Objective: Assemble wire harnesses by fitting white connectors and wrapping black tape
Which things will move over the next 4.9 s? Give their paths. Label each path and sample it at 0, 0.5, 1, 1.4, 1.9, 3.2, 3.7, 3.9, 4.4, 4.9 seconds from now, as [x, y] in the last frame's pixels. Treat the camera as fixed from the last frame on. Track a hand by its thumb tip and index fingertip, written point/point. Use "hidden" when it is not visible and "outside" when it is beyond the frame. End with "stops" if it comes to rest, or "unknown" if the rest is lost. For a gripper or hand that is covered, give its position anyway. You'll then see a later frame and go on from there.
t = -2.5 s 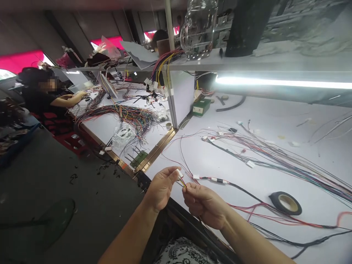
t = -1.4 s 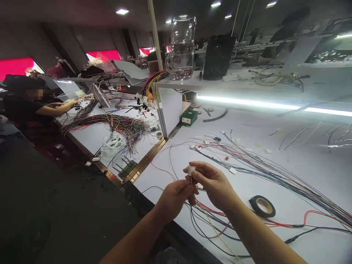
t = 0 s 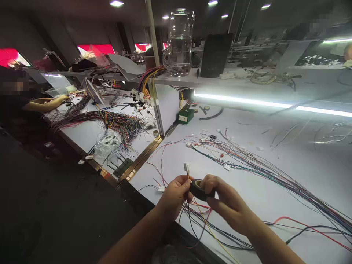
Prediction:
black tape roll: [201, 189] [200, 186] [188, 175] [176, 170] hidden [157, 197] [176, 183] [163, 196] [181, 183] [184, 193]
wire harness with white connectors: [205, 219] [200, 219] [201, 218] [198, 219] [213, 210] [236, 206] [240, 208] [244, 208] [240, 207] [246, 208]
left hand: [192, 182]/[193, 180] [193, 186]/[199, 178] [189, 183]/[192, 173] [184, 189]/[182, 175] [162, 184]/[161, 174] unknown
right hand: [213, 197]/[211, 195] [204, 193]/[202, 194] [195, 180]/[194, 179] [184, 183]/[178, 182] [164, 191]/[159, 190] [165, 205]/[156, 184] [179, 185]/[176, 176] [180, 198]/[174, 175] [178, 179]/[180, 174] [191, 192]/[187, 176]

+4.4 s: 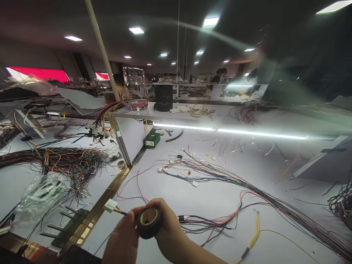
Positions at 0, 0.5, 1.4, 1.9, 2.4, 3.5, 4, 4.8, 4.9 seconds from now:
black tape roll: [149, 221] [154, 233] [168, 211] [156, 243] [176, 210] [175, 204] [169, 227] [176, 214] [174, 222]
wire harness with white connectors: [203, 224] [208, 223] [167, 226] [182, 225] [180, 225] [180, 222] [180, 216] stops
left hand: [127, 210]/[136, 209] [139, 213]/[147, 207] [148, 210]/[158, 201] [148, 203]/[154, 196] [154, 209]/[165, 201] [158, 203]/[164, 196] [157, 197]/[160, 189] [165, 201]/[169, 192] [163, 199]/[165, 189]
right hand: [145, 218]/[148, 210] [162, 228]/[157, 209] [167, 219]/[166, 215] [165, 231]/[151, 229] [174, 215]/[176, 215] [175, 210]/[172, 203] [174, 223]/[162, 222] [182, 210]/[177, 198] [184, 212]/[177, 197]

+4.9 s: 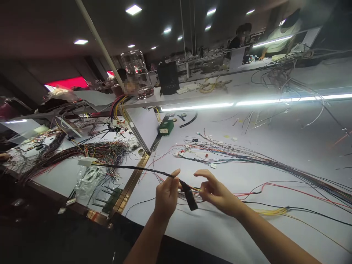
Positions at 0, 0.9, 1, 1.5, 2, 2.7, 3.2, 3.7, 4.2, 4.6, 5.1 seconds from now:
black tape roll: [191, 199] [193, 195] [194, 196] [202, 194] [203, 194] [202, 199] [205, 190] [214, 179] [219, 190] [223, 185] [214, 195]
wire harness with white connectors: [198, 194] [203, 193] [202, 193] [193, 195] [210, 199] [198, 192] [210, 190] [207, 189] [206, 184] [208, 189] [221, 194]
left hand: [178, 179]/[180, 171] [186, 180]/[190, 174] [184, 178]/[187, 171] [182, 178]/[186, 179] [198, 184]/[206, 182] [192, 179]/[197, 181] [200, 175]/[205, 174] [203, 177]/[211, 176] [199, 166]/[203, 166] [204, 179]/[207, 179] [223, 189]/[228, 188]
right hand: [201, 191]/[192, 178] [203, 188]/[199, 176] [204, 191]/[197, 181] [204, 190]/[197, 186] [200, 192]/[198, 187] [207, 193]/[194, 189] [212, 186]/[207, 174] [212, 182]/[210, 171] [216, 187]/[209, 184] [218, 188]/[212, 180] [208, 187]/[205, 184]

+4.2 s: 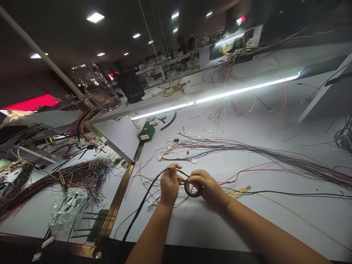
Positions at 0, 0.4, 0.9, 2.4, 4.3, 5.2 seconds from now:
black tape roll: [194, 187] [200, 180] [193, 192] hidden [223, 169] [223, 169]
wire harness with white connectors: [184, 183] [188, 188] [200, 189] [192, 184] [196, 195] [202, 200]
left hand: [175, 168]/[181, 167] [183, 179]/[188, 178] [198, 184]/[203, 182] [196, 185]/[194, 182] [190, 216]/[189, 205] [197, 238]/[191, 205]
right hand: [195, 184]/[188, 183] [199, 184]/[192, 177] [190, 185]/[188, 183] [199, 184]/[199, 186] [201, 198]/[194, 197] [208, 202]/[204, 198]

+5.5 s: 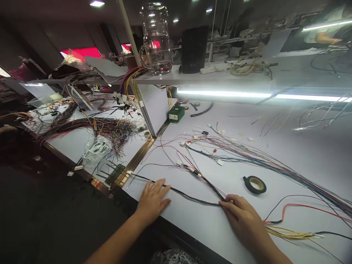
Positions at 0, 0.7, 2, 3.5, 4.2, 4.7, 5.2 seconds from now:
wire harness with white connectors: [220, 202] [215, 202] [227, 212] [215, 200] [231, 223] [229, 227] [236, 232]
left hand: [170, 201]/[171, 187] [199, 201]/[204, 193] [221, 215]/[224, 212] [177, 153]/[175, 145] [174, 163]/[170, 156] [176, 167]/[172, 157] [212, 251]/[218, 229]
right hand: [226, 209]/[220, 202] [221, 205]/[213, 197] [239, 214]/[230, 209] [205, 226]/[197, 209] [204, 245]/[197, 225] [205, 250]/[197, 244] [248, 233]/[243, 231]

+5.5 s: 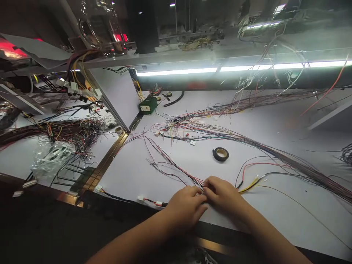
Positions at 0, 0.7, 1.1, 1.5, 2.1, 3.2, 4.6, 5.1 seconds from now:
wire harness with white connectors: [200, 189] [200, 192] [197, 192] [197, 188] [197, 194] [195, 194] [150, 172] [150, 172]
wire lead with small connector: hidden hidden hidden hidden hidden hidden [62, 91] [47, 99]
left hand: [205, 208]/[208, 202] [165, 151]/[166, 150] [157, 146]/[162, 144] [144, 147]/[144, 143] [132, 142]/[122, 133] [141, 159]/[144, 157] [59, 98]/[56, 95] [22, 99]/[20, 99]
right hand: [207, 188]/[207, 191] [210, 181]/[206, 179] [206, 189]/[205, 193] [208, 186]/[206, 188] [206, 184]/[208, 190] [206, 185]/[202, 177] unknown

